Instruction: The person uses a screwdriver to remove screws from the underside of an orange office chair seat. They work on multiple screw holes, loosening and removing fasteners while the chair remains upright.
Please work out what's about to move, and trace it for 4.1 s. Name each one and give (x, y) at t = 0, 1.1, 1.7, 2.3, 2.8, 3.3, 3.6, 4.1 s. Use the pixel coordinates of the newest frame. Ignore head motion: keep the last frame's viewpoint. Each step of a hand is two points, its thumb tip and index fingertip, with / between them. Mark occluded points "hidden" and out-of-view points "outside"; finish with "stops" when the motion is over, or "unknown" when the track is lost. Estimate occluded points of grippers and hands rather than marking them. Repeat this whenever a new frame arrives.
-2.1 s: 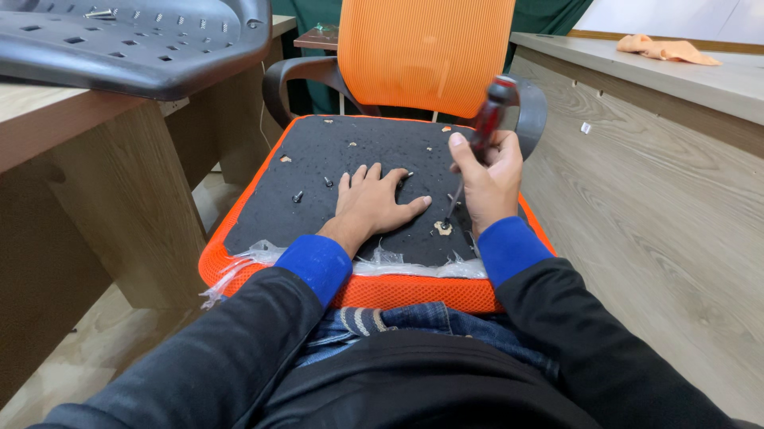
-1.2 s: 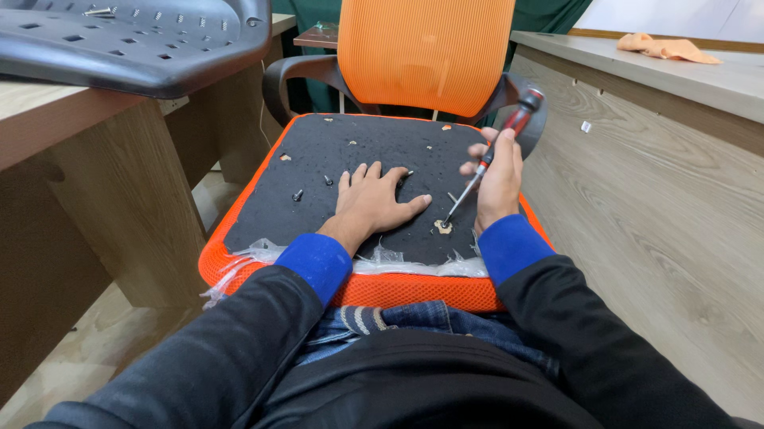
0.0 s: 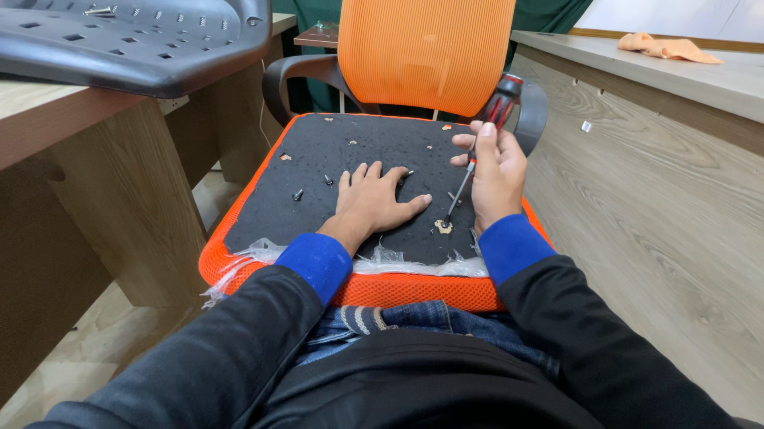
red and black screwdriver: (480, 148) (476, 144) (494, 158) (443, 170) (422, 208) stops
long silver screw: (452, 197) (452, 197) (452, 197) hidden hidden (448, 197) (458, 174) (472, 167)
left hand: (428, 203)/(405, 172) (426, 202)/(405, 172) (426, 203)/(402, 171) (420, 154)/(409, 146) (426, 185)/(408, 160) stops
right hand: (491, 127)/(476, 127) (471, 128)/(479, 127) (491, 126)/(493, 135) (433, 162)/(439, 154) (441, 192)/(448, 177) (453, 201)/(465, 204) (463, 177)/(469, 180) (480, 162)/(482, 162)

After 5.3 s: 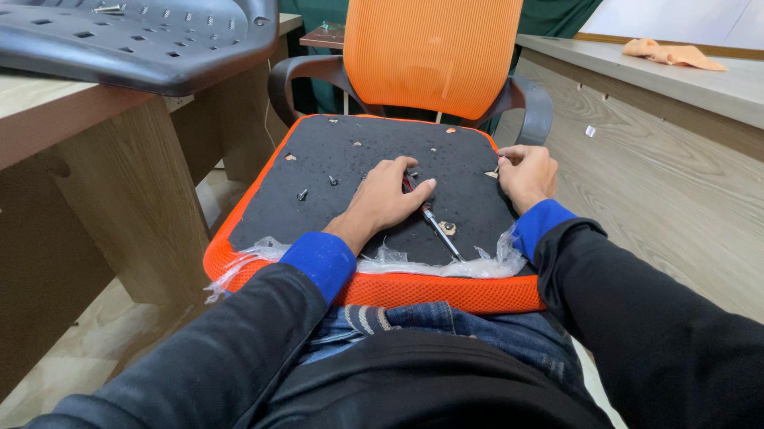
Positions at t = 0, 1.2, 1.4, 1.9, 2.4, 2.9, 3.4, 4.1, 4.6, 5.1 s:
red and black screwdriver: (426, 210) (426, 210) (425, 210) (426, 210) (428, 208) (428, 208) (429, 207) (428, 198) (444, 192) (544, 83)
left hand: (431, 185)/(411, 164) (431, 186)/(411, 164) (430, 185)/(411, 164) (431, 186)/(410, 161) (435, 182)/(419, 141) (433, 182)/(419, 144) (435, 181)/(420, 143) (435, 169)/(416, 122) (431, 151)/(415, 122) (445, 212)/(428, 177)
right hand: (502, 158)/(502, 152) (502, 165)/(505, 160) (498, 165)/(499, 156) (492, 168)/(494, 157) (496, 166)/(500, 157) (503, 166)/(502, 159) (492, 172)/(504, 162) (457, 177)/(460, 190) (440, 168)/(426, 168) (538, 79)/(576, 2)

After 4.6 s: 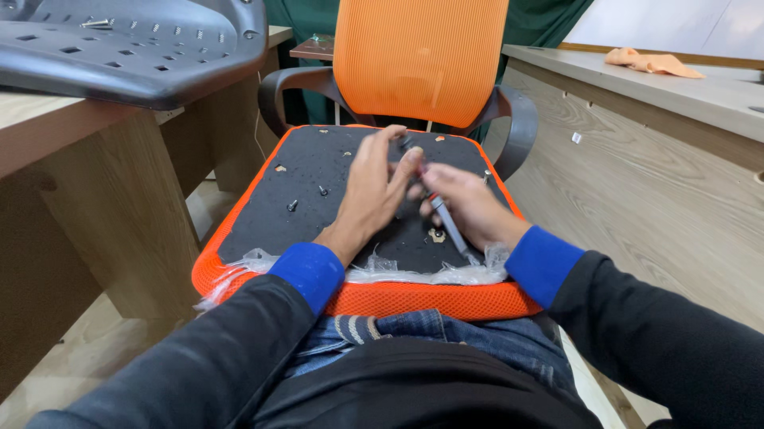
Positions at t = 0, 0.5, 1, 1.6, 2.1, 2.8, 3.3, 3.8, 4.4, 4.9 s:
red and black screwdriver: (433, 199) (527, 91) (528, 98) (528, 105) (523, 109) (516, 104) (511, 103) (509, 102) (517, 101) (518, 99)
left hand: (419, 159)/(403, 131) (435, 218)/(418, 184) stops
right hand: (429, 175)/(415, 176) (521, 88)/(554, 14) (521, 90)/(558, 21) (521, 97)/(562, 34) (531, 91)/(559, 43) (514, 93)/(532, 36) (512, 92)/(536, 30) (503, 92)/(524, 31) (519, 89)/(536, 27) (520, 92)/(537, 34)

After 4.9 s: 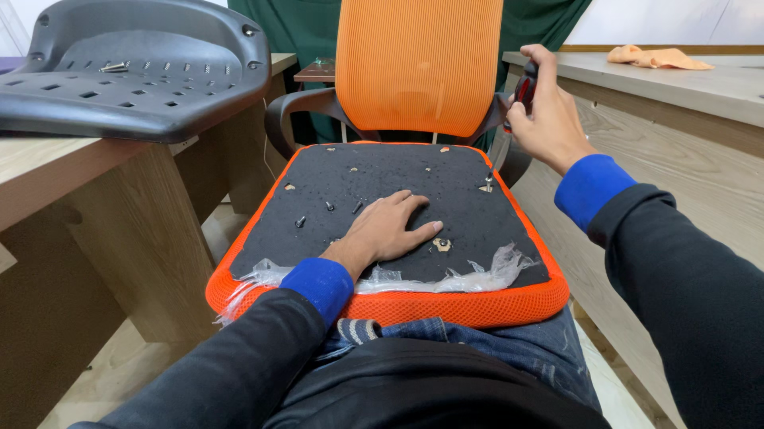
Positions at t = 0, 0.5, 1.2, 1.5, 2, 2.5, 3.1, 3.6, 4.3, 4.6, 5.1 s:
red and black screwdriver: (514, 112) (504, 115) (555, 147) (533, 182) (530, 174) (514, 179) (510, 180) (510, 187) (546, 184) (559, 147) (515, 119)
right hand: (516, 105)/(528, 50) (496, 108)/(511, 52) (539, 145)/(558, 110) (510, 188)/(516, 192) (505, 183)/(511, 178) (499, 186)/(495, 175) (487, 191)/(491, 177) (485, 190)/(491, 180) (517, 155)/(529, 153) (565, 99)/(568, 90) (523, 80)/(538, 51)

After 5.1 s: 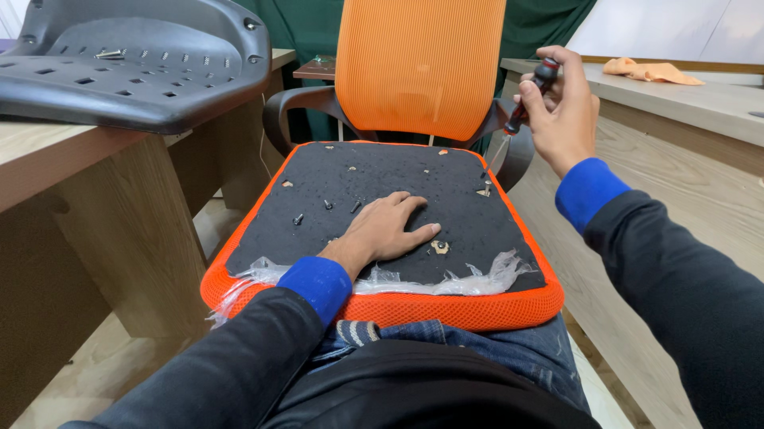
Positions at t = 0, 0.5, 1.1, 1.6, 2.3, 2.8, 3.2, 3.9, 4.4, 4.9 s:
right hand: (525, 82)/(541, 54) (529, 94)/(544, 65) (526, 93)/(539, 65) (504, 97)/(515, 52) (500, 92)/(514, 46) (499, 100)/(524, 53) (510, 100)/(528, 49) (508, 95)/(532, 48) (508, 103)/(529, 53) (502, 109)/(525, 60)

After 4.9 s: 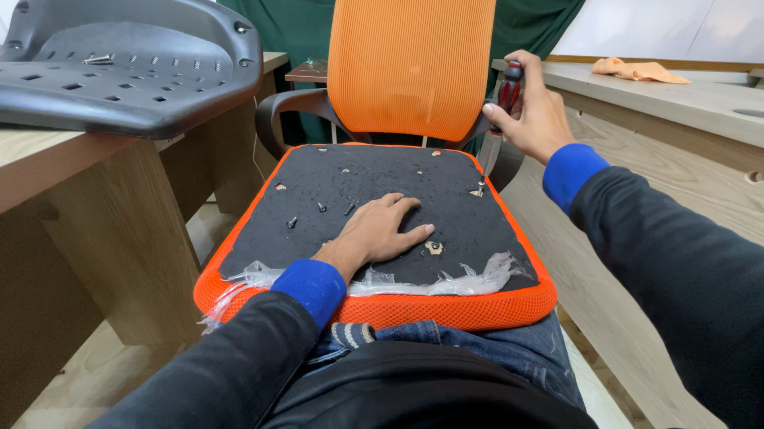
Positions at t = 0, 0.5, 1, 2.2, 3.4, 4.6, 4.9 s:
right hand: (493, 111)/(514, 62) (498, 103)/(514, 54) (487, 109)/(502, 58) (483, 102)/(502, 58) (482, 97)/(493, 54) (492, 105)/(506, 57) (492, 104)/(503, 61)

